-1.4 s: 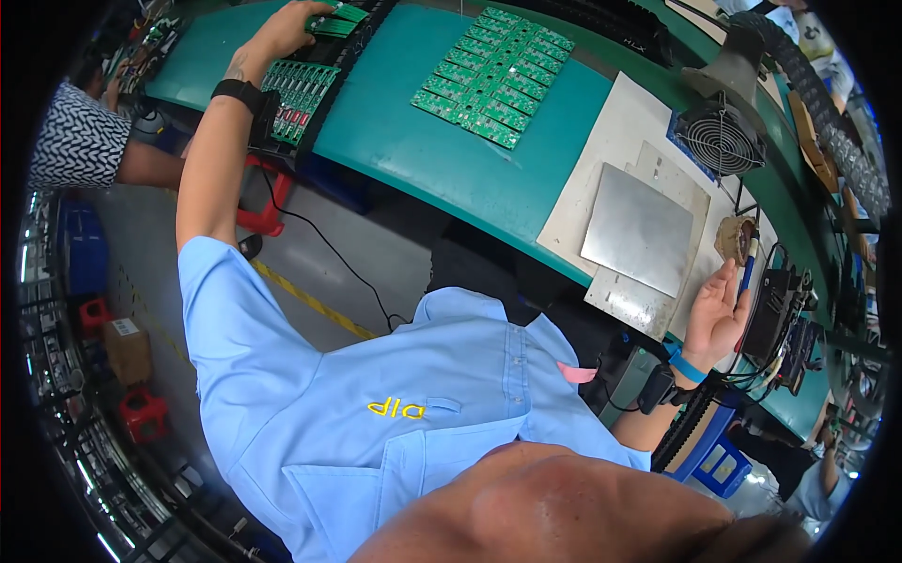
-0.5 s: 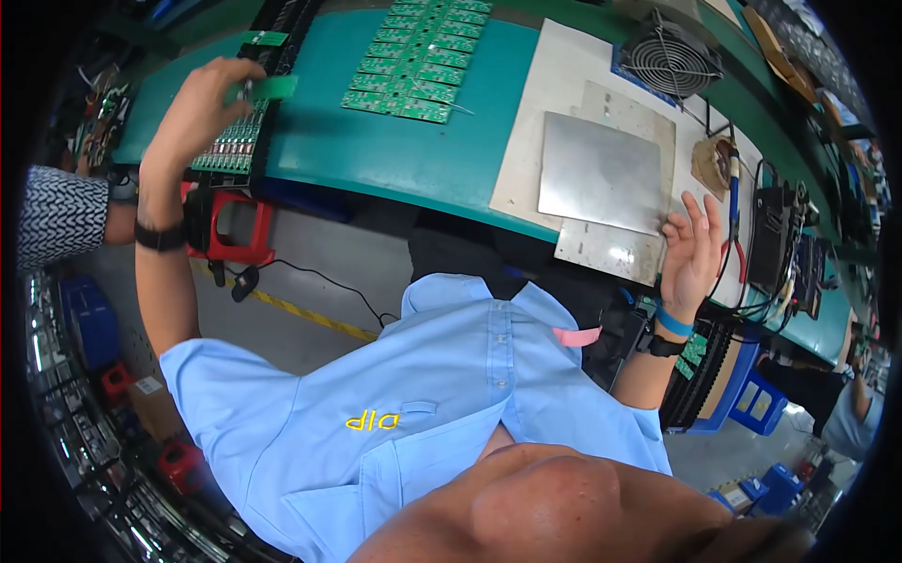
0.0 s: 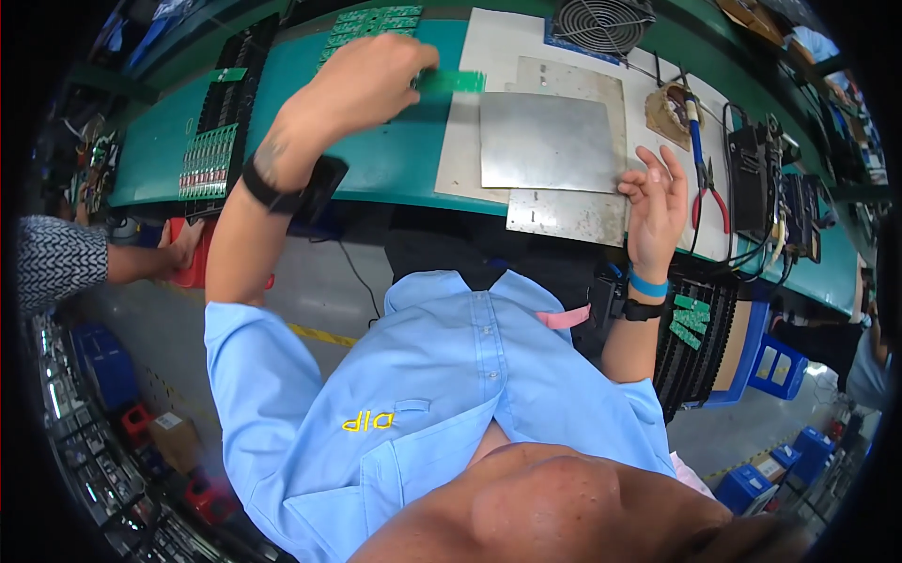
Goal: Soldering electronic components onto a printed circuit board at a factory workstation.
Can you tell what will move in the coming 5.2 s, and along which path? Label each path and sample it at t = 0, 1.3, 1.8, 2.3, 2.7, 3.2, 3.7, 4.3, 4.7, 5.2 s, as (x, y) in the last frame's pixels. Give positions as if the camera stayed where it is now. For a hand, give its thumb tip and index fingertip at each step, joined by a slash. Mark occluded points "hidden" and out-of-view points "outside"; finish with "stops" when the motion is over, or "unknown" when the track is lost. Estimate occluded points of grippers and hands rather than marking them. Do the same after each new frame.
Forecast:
narrow green circuit board strip: (228, 75) (228, 75) (228, 75) (228, 75) (228, 75) (227, 74) (219, 73) (314, 136) (526, 179) (499, 170)
narrow green circuit board strip: (430, 82) (459, 52) (445, 50) (438, 48) (429, 46) stops
left hand: (407, 85)/(422, 65) (437, 58)/(444, 42) (427, 60)/(440, 38) (423, 58)/(436, 33) (366, 186)/(385, 146) (218, 84)/(227, 61) (224, 72)/(230, 58) (288, 150)/(296, 125) (496, 181)/(518, 155) (468, 185)/(463, 124)

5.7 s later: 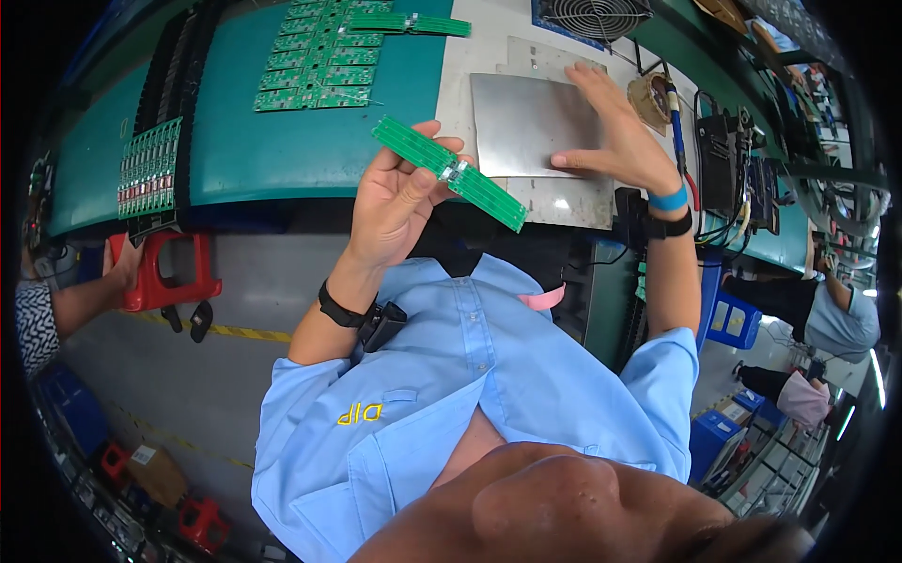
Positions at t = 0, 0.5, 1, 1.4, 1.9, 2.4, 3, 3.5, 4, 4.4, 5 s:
narrow green circuit board strip: (451, 172) (470, 162) (512, 149) (467, 94) (530, 103) (548, 109) (590, 115) (594, 113) (575, 125) (570, 128) (562, 130)
square metal plate: (536, 125) (546, 132) (563, 107) (523, 119) (535, 93) (557, 96) (602, 138) (573, 138) (571, 149) stops
blue-handled soldering iron: (675, 121) (675, 121) (675, 121) (675, 121) (675, 121) (675, 121) (675, 121) (675, 121) (675, 121) (675, 121) (690, 144)
thin solder wire: (375, 103) (375, 103) (375, 103) (375, 103) (375, 103) (375, 103) (375, 103) (375, 103) (375, 103) (375, 103) (356, 115)
left hand: (424, 172)/(429, 124) (443, 157)/(455, 115) (492, 146)/(486, 108) (516, 138)/(499, 108) (538, 117)/(516, 86) (542, 117)/(525, 83) (583, 112)/(580, 90) (576, 121)/(573, 107) (557, 131)/(558, 117) (555, 135)/(563, 116) (344, 115)/(351, 105)
right hand: (560, 144)/(572, 75) (564, 149)/(566, 74) (604, 149)/(595, 111) (572, 166)/(550, 116) (572, 155)/(558, 108) (575, 153)/(574, 109) (615, 159)/(601, 123) (581, 151)/(580, 122) (601, 208)/(577, 175) (675, 163)/(650, 137) (696, 165)/(689, 151)

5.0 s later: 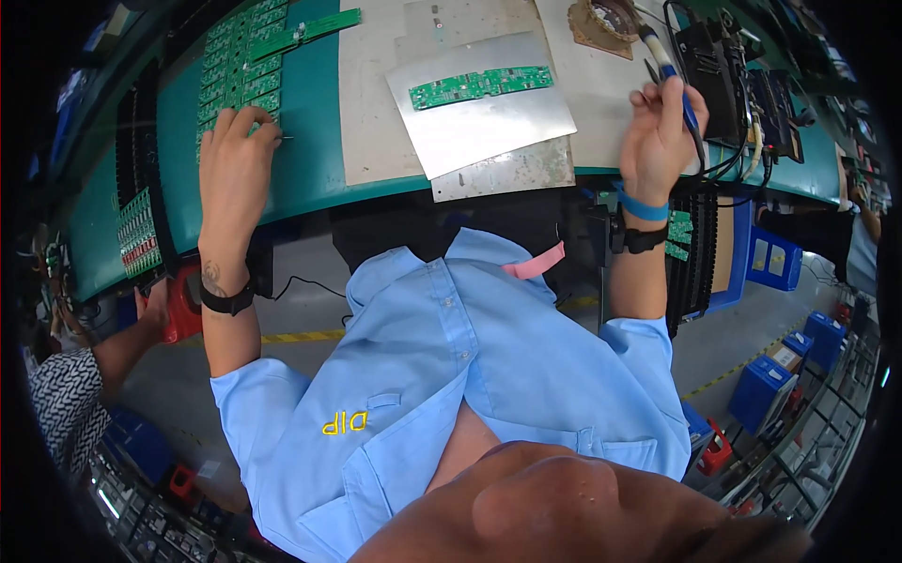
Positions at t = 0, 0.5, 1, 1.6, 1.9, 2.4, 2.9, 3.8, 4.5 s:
blue-handled soldering iron: (665, 65) (632, 110) (576, 107) (622, 144) (601, 152) (586, 143) (576, 134) stops
thin solder wire: (280, 137) (376, 135) (509, 150) (317, 50) stops
left hand: (269, 141)/(272, 129) (445, 153)/(441, 148) (491, 161)/(488, 153) (459, 87)/(465, 76) (455, 100)/(452, 93) (454, 103)/(471, 92) stops
right hand: (680, 90)/(670, 74) (607, 142)/(629, 104) (535, 161)/(563, 120) (637, 177)/(646, 149) (603, 177)/(624, 153) (586, 162)/(600, 148) (577, 156)/(591, 142) stops

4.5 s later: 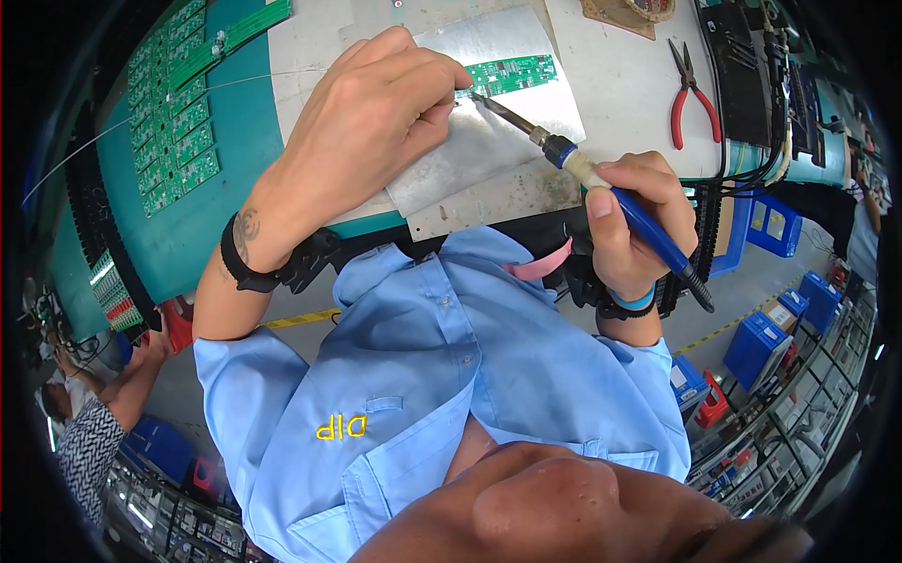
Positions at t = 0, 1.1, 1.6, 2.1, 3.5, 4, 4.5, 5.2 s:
blue-handled soldering iron: (586, 173) (609, 167) (581, 155) (576, 154) (578, 158) (578, 160) (668, 105) (590, 154)
thin solder wire: (240, 79) (238, 88) (249, 90) (248, 95) (254, 85) stops
left hand: (433, 112)/(453, 89) (411, 92)/(401, 86) (423, 94)/(418, 83) (420, 97)/(418, 84) (427, 94)/(423, 89) unknown
right hand: (587, 188)/(604, 168) (607, 180)/(632, 157) (587, 171)/(600, 151) (581, 171)/(596, 151) (580, 173)/(594, 155) (582, 174)/(596, 156) (636, 119)/(657, 100) (597, 165)/(605, 143)

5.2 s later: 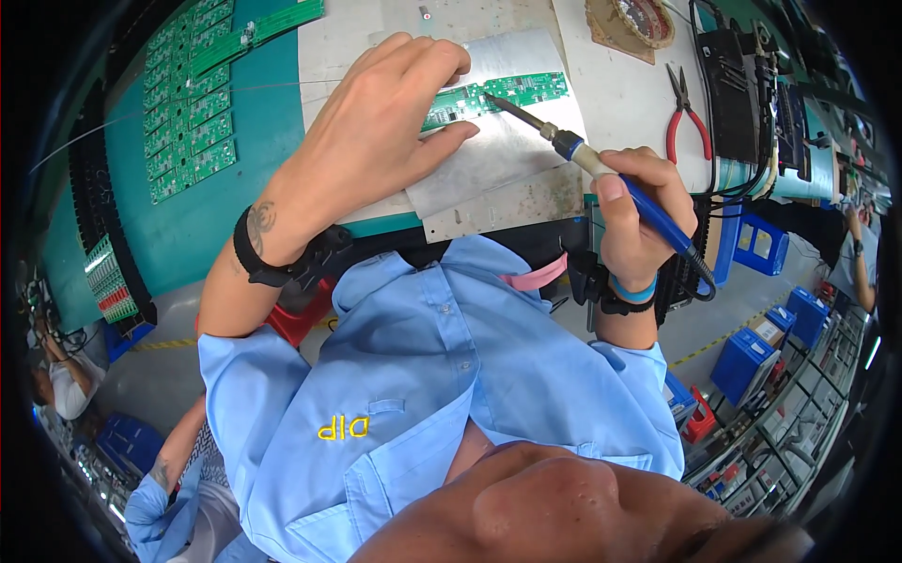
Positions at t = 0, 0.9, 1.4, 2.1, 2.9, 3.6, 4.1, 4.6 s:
narrow green circuit board strip: (482, 99) (483, 99) (486, 95) (539, 152) (654, 253) (659, 258) stops
narrow green circuit board strip: (251, 32) (251, 32) (251, 32) (251, 32) (251, 32) (250, 27) (416, 95) (443, 118)
blue-handled soldering iron: (595, 165) (661, 124) (688, 73) (645, 30) stops
left hand: (461, 125)/(459, 76) (468, 134)/(464, 75) (454, 130)/(450, 65) (498, 165)/(531, 117) (249, 16)/outside (221, 31)/outside (375, 105)/(423, 42) (396, 168)/(307, 94)
right hand: (602, 174)/(608, 155) (645, 132)/(650, 118) (700, 106)/(704, 74) (597, 175)/(599, 137) (651, 255)/(648, 253) (601, 172)/(594, 147) (524, 127)/(514, 83) (545, 142)/(535, 107)

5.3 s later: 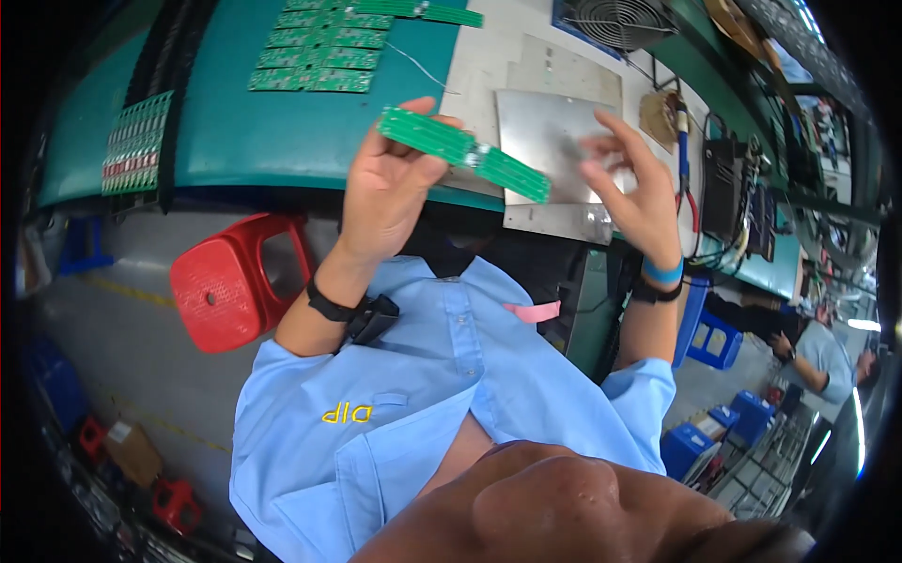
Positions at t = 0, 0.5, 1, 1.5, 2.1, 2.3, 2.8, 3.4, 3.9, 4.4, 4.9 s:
narrow green circuit board strip: (472, 155) (489, 166) (548, 155) (585, 139) (624, 123) (603, 133) (588, 158) stops
square metal plate: (558, 146) (592, 146) (558, 131) (560, 123) (620, 141) (594, 145) (573, 163) stops
blue-handled soldering iron: (682, 129) (682, 129) (682, 129) (682, 129) (682, 129) (682, 129) (682, 129) (682, 129) (701, 177) (681, 211) (618, 139)
left hand: (442, 162)/(430, 100) (452, 162)/(457, 111) (519, 148)/(518, 115) (542, 117)/(531, 87) (614, 127)/(613, 94) (594, 134)/(594, 105) (577, 164)/(586, 144) (575, 169)/(591, 145) (566, 173)/(584, 140) (555, 162)/(576, 133) (544, 144)/(562, 116)
right hand: (579, 175)/(593, 117) (610, 154)/(623, 103) (593, 182)/(587, 139) (568, 180)/(575, 127) (573, 166)/(603, 124) (569, 165)/(587, 131) (611, 244)/(574, 211) (678, 171)/(657, 144) (702, 200)/(705, 179) (661, 196)/(677, 182) (596, 172)/(622, 147)

